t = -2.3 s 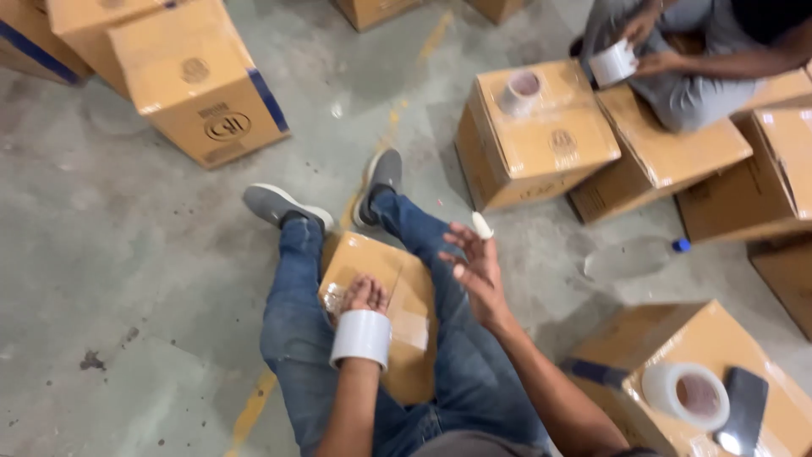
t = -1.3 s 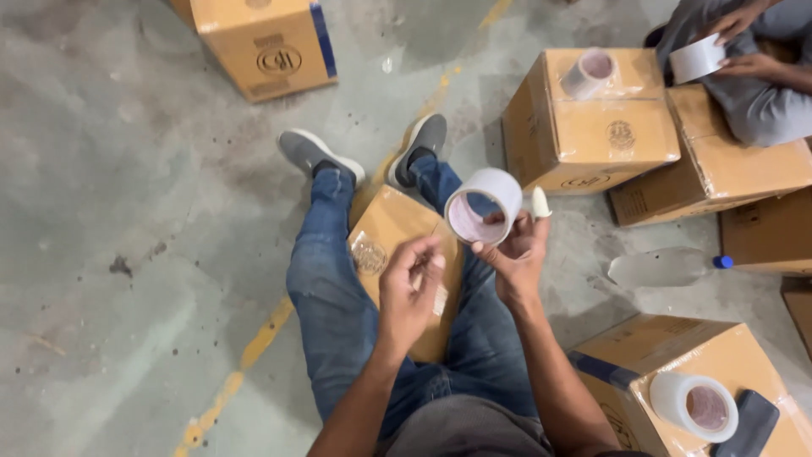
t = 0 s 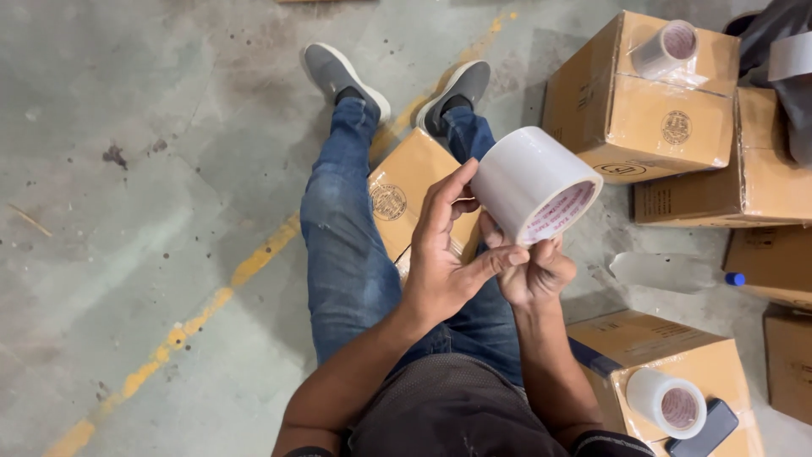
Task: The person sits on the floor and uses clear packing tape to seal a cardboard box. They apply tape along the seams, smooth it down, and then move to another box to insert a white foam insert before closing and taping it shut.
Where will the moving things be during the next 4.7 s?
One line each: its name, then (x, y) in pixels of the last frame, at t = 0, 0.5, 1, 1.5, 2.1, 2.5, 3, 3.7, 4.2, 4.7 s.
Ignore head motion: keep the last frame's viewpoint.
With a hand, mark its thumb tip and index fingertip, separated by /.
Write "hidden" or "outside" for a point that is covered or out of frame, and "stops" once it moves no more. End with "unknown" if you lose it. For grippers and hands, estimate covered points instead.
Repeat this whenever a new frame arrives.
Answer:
roll of clear packing tape: (537, 185) (531, 176) (484, 218) (477, 264) (442, 240) (449, 231) (483, 244) (485, 237) (482, 224) (479, 222)
left hand: (522, 258)/(469, 163) (506, 226)/(468, 162) (438, 224)/(466, 178) (479, 258)/(503, 245) (440, 213)/(445, 196) (448, 230)/(465, 219) (463, 226)/(487, 201) (469, 226)/(492, 192) (463, 225)/(481, 185) (463, 228)/(473, 185)
right hand: (549, 247)/(530, 188) (563, 236)/(518, 182) (470, 278)/(557, 182) (509, 264)/(503, 214) (477, 279)/(497, 198) (482, 268)/(515, 186) (521, 266)/(531, 173) (521, 248)/(535, 171) (469, 252)/(558, 233) (488, 245)/(565, 215)

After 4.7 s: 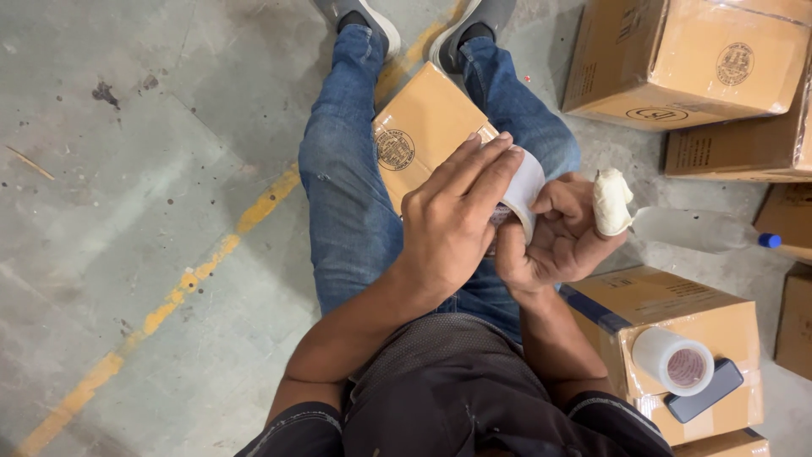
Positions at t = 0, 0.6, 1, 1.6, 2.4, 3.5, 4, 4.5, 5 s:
roll of clear packing tape: (516, 190) (515, 192) (518, 195) (502, 226) (508, 220) (490, 210) (470, 217) (472, 204) (478, 206)
left hand: (496, 195)/(514, 147) (489, 192)/(510, 147) (486, 195)/(510, 148) (481, 197)/(515, 167) (478, 198)/(511, 162) (481, 235)/(494, 193) (437, 211)/(469, 181) (424, 208)/(464, 172) (432, 206)/(466, 153)
right hand: (521, 216)/(625, 188) (518, 216)/(615, 193) (516, 207)/(621, 213) (530, 232)/(577, 171) (547, 216)/(599, 219) (483, 420)/(421, 373) (448, 256)/(378, 212) (499, 186)/(512, 123) (492, 168)/(499, 110)

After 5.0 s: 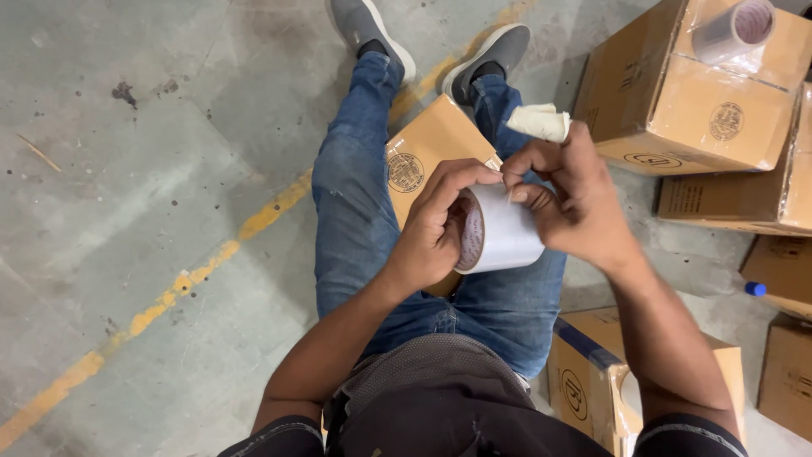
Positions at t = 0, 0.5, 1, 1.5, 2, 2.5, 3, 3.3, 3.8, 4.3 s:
roll of clear packing tape: (497, 227) (489, 223) (491, 243) (482, 214) (472, 226) (466, 220) (464, 199) (458, 182) (448, 149) (480, 205)
cardboard box with round logo: (441, 163) (441, 163) (441, 163) (441, 163) (441, 163) (464, 181) (452, 192) (449, 176) (423, 157) (427, 153)
left hand: (451, 224)/(493, 176) (448, 216)/(481, 178) (504, 248)/(498, 206) (473, 192)/(485, 176) (458, 206)/(462, 200) (451, 195)/(456, 191) (437, 185)/(446, 184) (430, 175)/(441, 174) (426, 161)/(432, 162) (461, 181)/(471, 178)
right hand: (514, 193)/(527, 139) (531, 165)/(556, 159) (505, 179)/(530, 172) (501, 248)/(559, 191) (469, 252)/(495, 221) (461, 251)/(493, 205) (459, 217)/(518, 213) (463, 202)/(524, 174) (468, 152)/(488, 100) (374, 102)/(388, 67)

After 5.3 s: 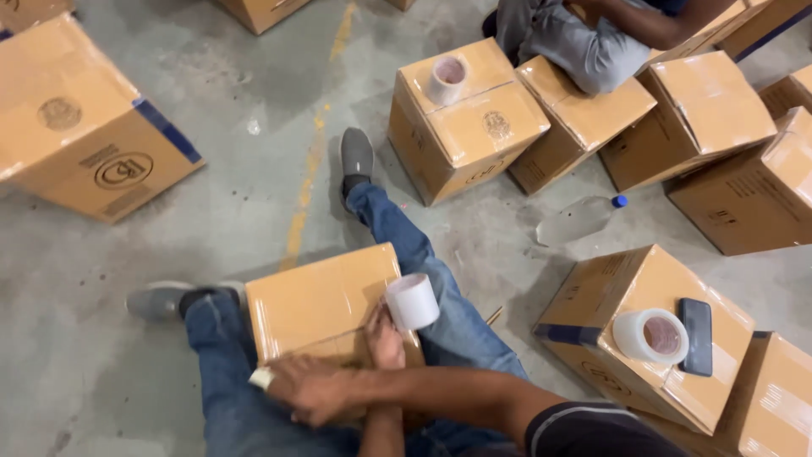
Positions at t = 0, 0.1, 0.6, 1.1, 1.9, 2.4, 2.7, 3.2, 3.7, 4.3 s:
roll of clear packing tape: (411, 302) (415, 295) (364, 317) (342, 341) (322, 374) (327, 370) (323, 366) (313, 369) (395, 335) (456, 323)
cardboard box with round logo: (332, 324) (336, 324) (326, 342) (337, 336) (352, 339) (352, 339) (352, 339) (359, 317) (358, 318) (365, 332)
left hand: (384, 308)/(391, 299) (385, 304)/(395, 297) (342, 325)/(346, 315) (322, 336)/(299, 333) (290, 347)/(258, 349) (274, 353)/(273, 336) (269, 323)/(278, 316) (262, 318)/(284, 321) (258, 322)/(273, 337) (259, 324)/(271, 342)
right hand: (308, 421)/(263, 392) (313, 417)/(286, 383) (385, 336)/(371, 300) (367, 345)/(344, 306) (340, 360)/(308, 335) (345, 363)/(321, 337) (342, 360)/(325, 336) (332, 367)/(312, 344) (410, 343)/(389, 318) (454, 331)/(442, 302)

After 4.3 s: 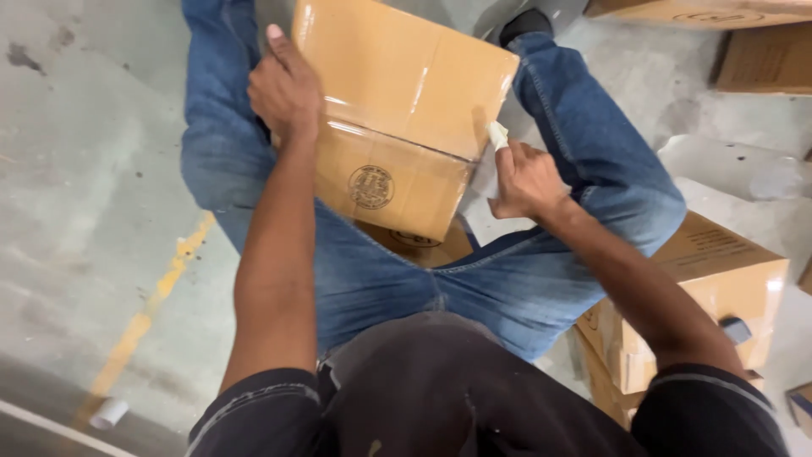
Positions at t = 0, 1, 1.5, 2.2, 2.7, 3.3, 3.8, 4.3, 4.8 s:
roll of clear packing tape: (502, 190) hidden hidden (467, 149) (464, 152) (494, 189) (543, 204) (528, 206) (474, 172)
cardboard box with round logo: (400, 124) (380, 125) (366, 95) (344, 84) (368, 32) (368, 32) (363, 61) (359, 204) (394, 69)
left hand: (275, 28)/(292, 62) (459, 164)/(440, 102) (440, 188)/(445, 109) (424, 165)/(446, 125) (456, 148)/(459, 118) (440, 143)/(452, 105) (463, 150)/(464, 130) unknown
right hand: (497, 194)/(509, 155) (457, 173)/(474, 139) (438, 166)/(456, 125) (707, 24)/outside (446, 156)/(459, 100) (480, 164)/(477, 122) (540, 168)/(536, 135) (532, 167)/(545, 142) (501, 147)/(525, 139)

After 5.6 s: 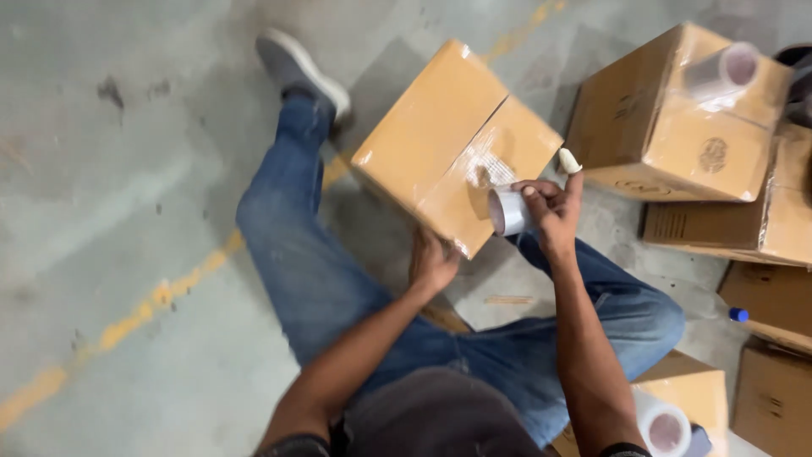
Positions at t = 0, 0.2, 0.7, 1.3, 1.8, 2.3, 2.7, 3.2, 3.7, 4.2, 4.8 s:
roll of clear packing tape: (511, 211) (465, 240) (432, 218) (417, 192) (412, 189) (414, 190) (414, 193) (422, 206) (441, 226) (481, 277) (474, 279)
left hand: (460, 249)/(429, 226) (468, 241)/(433, 193) (422, 189)/(428, 181) (373, 102)/(378, 105) (371, 105)/(369, 107) (367, 116)/(346, 97) (397, 175)/(363, 128) (366, 133)/(374, 139) (378, 136)/(378, 139) (380, 143)/(378, 144) (391, 141)/(364, 121)
right hand: (530, 187)/(565, 154) (481, 213)/(502, 170) (418, 240)/(457, 177) (410, 203)/(444, 163) (402, 199)/(436, 167) (402, 199)/(435, 172) (407, 201)/(436, 169) (410, 198)/(437, 165) (447, 242)/(464, 210) (480, 282)/(494, 242) (472, 280)/(487, 247)

